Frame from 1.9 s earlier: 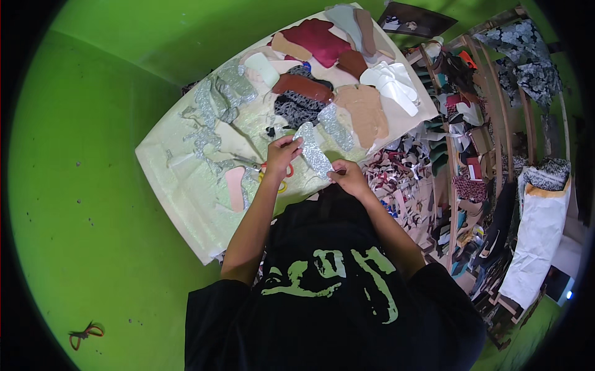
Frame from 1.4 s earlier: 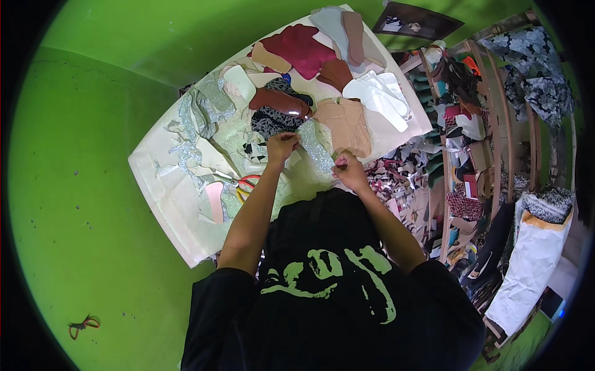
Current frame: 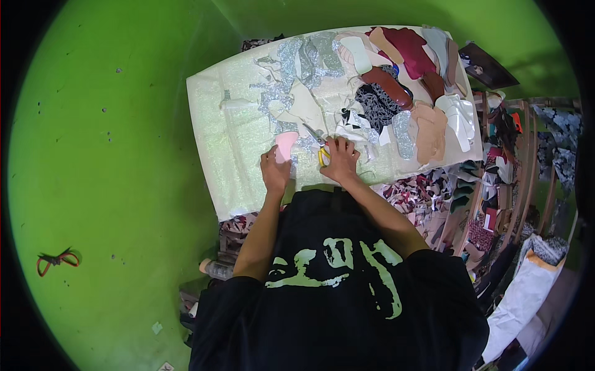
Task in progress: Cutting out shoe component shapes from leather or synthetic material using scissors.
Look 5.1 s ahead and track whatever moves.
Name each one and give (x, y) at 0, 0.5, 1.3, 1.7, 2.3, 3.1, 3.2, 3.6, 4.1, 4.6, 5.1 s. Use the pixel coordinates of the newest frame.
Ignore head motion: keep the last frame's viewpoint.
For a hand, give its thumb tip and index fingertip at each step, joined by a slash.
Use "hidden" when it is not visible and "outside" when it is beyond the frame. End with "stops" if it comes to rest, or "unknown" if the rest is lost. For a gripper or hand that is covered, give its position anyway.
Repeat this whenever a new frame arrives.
pink insole template: (284, 147) (289, 139) (286, 152) (286, 152) (286, 154) (285, 157) (289, 159) (332, 148) (300, 140) (307, 147) (328, 131)
scissors with red and yellow handles: (322, 146) (338, 134) (364, 132) stops
silver glitter sheet with pale backing: (305, 109) (305, 109) (305, 109) (306, 121) (288, 123) (279, 121) (283, 120) (301, 130) (287, 133) (285, 131) (301, 131)
left hand: (286, 163)/(276, 147) (292, 147)/(286, 131) (262, 127)/(261, 126) (276, 134)/(268, 128) (274, 127)/(282, 126) (255, 150)/(253, 148) (259, 149)/(255, 146) (278, 151)/(278, 146) (268, 152)/(267, 147) (266, 148)/(267, 148) (288, 134)/(273, 121)
right hand: (325, 169)/(329, 140) (336, 161)/(346, 128) (323, 147)/(327, 134) (324, 143)/(326, 138) (325, 150)/(309, 144) (305, 155)/(307, 143) (306, 156)/(307, 147) (341, 135)/(343, 132) (299, 127)/(299, 122) (304, 133)/(307, 128) (334, 117)/(332, 110)

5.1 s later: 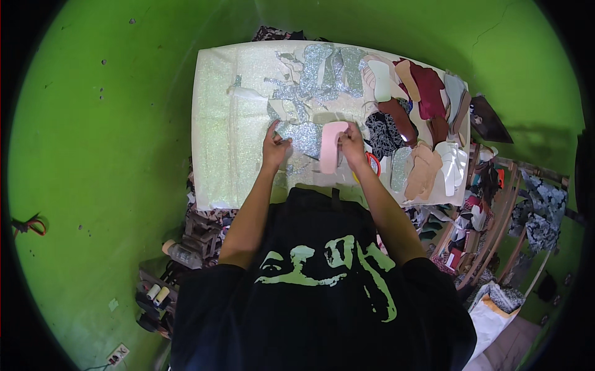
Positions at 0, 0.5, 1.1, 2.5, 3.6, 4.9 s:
pink insole template: (330, 146) (316, 149) (307, 143) (330, 129) (300, 142) (298, 140)
silver glitter sheet with pale backing: (304, 138) (300, 146) (299, 154) (308, 126) stops
left hand: (290, 139)/(278, 120) (291, 136)/(284, 123) (286, 154)/(284, 145) (296, 126)/(293, 119) (293, 135)/(291, 135) (299, 140)/(293, 138)
right hand: (340, 134)/(339, 127) (318, 138)/(319, 131) (318, 162)/(316, 144) (334, 139)/(332, 134) (314, 155)/(312, 142) (316, 156)/(311, 142)

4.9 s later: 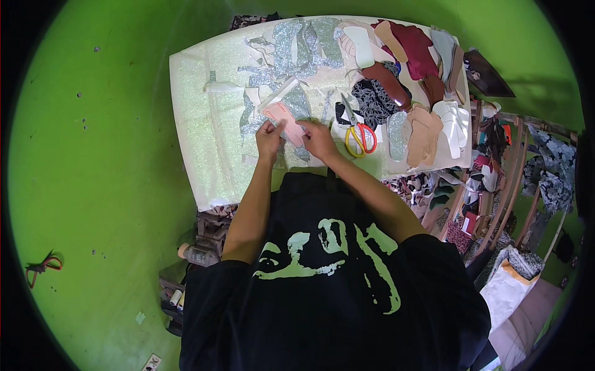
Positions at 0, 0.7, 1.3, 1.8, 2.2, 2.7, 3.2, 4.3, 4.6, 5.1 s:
pink insole template: (285, 123) (282, 112) (270, 96) (281, 93) (307, 98) (318, 104) (318, 105) (333, 131) (325, 129) (326, 130)
scissors with red and yellow handles: (356, 129) (356, 129) (361, 160) (350, 160) (397, 126) (385, 130) (387, 133) (404, 128) (413, 129) (413, 130)
silver glitter sheet with pale backing: (290, 109) (289, 96) (277, 79) (289, 76) (316, 82) (322, 87) (323, 88) (345, 112) stops
left hand: (286, 123)/(280, 121) (291, 117)/(264, 100) (287, 95)/(229, 100) (297, 94)/(236, 99) (325, 105)/(268, 81) (326, 103)/(301, 77) (326, 104)/(298, 75) (337, 128)/(324, 88) stops
right hand: (307, 136)/(298, 123) (360, 148)/(362, 131) (369, 176)/(345, 150) (360, 178)/(332, 142) (362, 127)/(381, 109) (351, 139)/(368, 114) (352, 141)/(371, 119) (368, 123)/(389, 108) (381, 122)/(401, 107) (381, 126)/(400, 107)

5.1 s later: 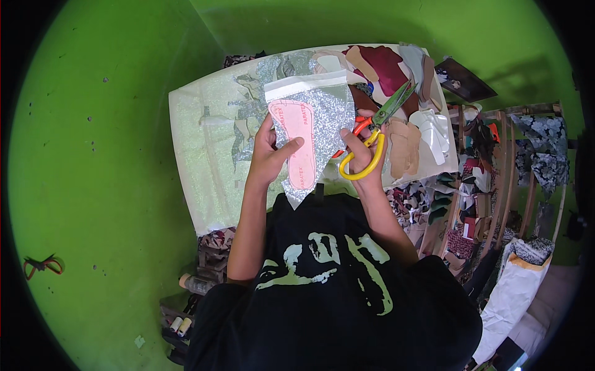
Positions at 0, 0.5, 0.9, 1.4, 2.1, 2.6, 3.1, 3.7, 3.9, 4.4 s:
pink insole template: (297, 144) (302, 134) (300, 127) (300, 126) (300, 126) (300, 126) (294, 130) (294, 133) (298, 130) (304, 125)
scissors with red and yellow handles: (373, 131) (359, 143) (357, 144) (356, 144) (353, 148) (353, 148) (357, 141) (359, 138) (360, 138) (365, 141)
left hand: (303, 141)/(292, 110) (304, 132)/(294, 109) (301, 125)/(294, 109) (303, 125)/(293, 106) (303, 125)/(294, 110) (302, 126)/(294, 110) (303, 139)/(297, 121) (302, 146)/(297, 124) (305, 146)/(299, 123) (316, 142)/(306, 114)
right hand: (344, 132)/(361, 115) (321, 151)/(344, 122) (319, 154)/(340, 128) (323, 152)/(343, 134) (320, 154)/(338, 131) (320, 152)/(339, 136) (324, 148)/(342, 133) (325, 145)/(343, 128) (328, 145)/(345, 125) (333, 144)/(351, 125)

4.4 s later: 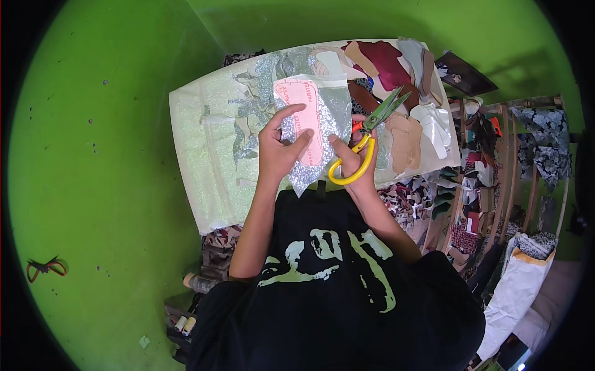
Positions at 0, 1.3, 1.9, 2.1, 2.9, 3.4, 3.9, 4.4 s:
pink insole template: (303, 121) (300, 119) (302, 124) (300, 126) (294, 131) (292, 131) (285, 124) (282, 126)
scissors with red and yellow handles: (364, 135) (369, 130) (364, 130) (357, 134) (353, 136) (352, 134) (347, 138) (347, 141)
silver glitter sheet with pale backing: (314, 122) (317, 118) (315, 121) (311, 122) (304, 126) (301, 127) (294, 119) (293, 120)
left hand: (315, 138)/(304, 109) (327, 162)/(306, 102) (316, 135)/(305, 99) (291, 117)/(280, 92) (267, 113)/(260, 98) (301, 126)/(301, 122) (294, 119)/(292, 116) (294, 121)/(292, 117)
right hand: (333, 139)/(350, 119) (337, 134)/(352, 112) (328, 137)/(350, 111) (319, 141)/(346, 112) (315, 146)/(338, 115) (313, 148)/(333, 114) (314, 154)/(334, 119) (311, 156)/(332, 121)

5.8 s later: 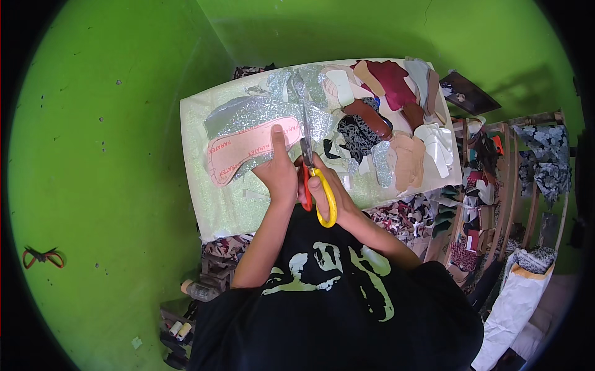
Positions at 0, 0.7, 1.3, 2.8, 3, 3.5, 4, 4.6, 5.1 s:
pink insole template: (252, 146) (260, 144) (273, 141) (280, 131) (287, 137) (298, 150) (306, 161) (291, 163) (306, 172)
scissors with red and yellow handles: (311, 171) (317, 168) (345, 155) (325, 183) (328, 179) (332, 173) (336, 164) (346, 167) (345, 163)
silver glitter sheet with pale backing: (256, 133) (260, 132) (276, 128) (289, 126) (296, 128) (307, 137) (305, 156) (289, 160) (303, 168)
left hand: (277, 128)/(274, 126) (284, 131)/(273, 126) (300, 136)/(288, 128) (304, 153)/(276, 114) (308, 158)/(281, 118) (317, 175)/(295, 129) (323, 189)/(306, 138) (307, 190)/(289, 139) (314, 198)/(301, 145)
right hand: (303, 182)/(300, 167) (321, 170)/(304, 169) (315, 158)/(327, 145) (313, 204)/(331, 185) (315, 200)/(332, 180) (321, 189)/(329, 177) (332, 172)/(329, 166) (389, 152)/(319, 170) (325, 177)/(326, 160)

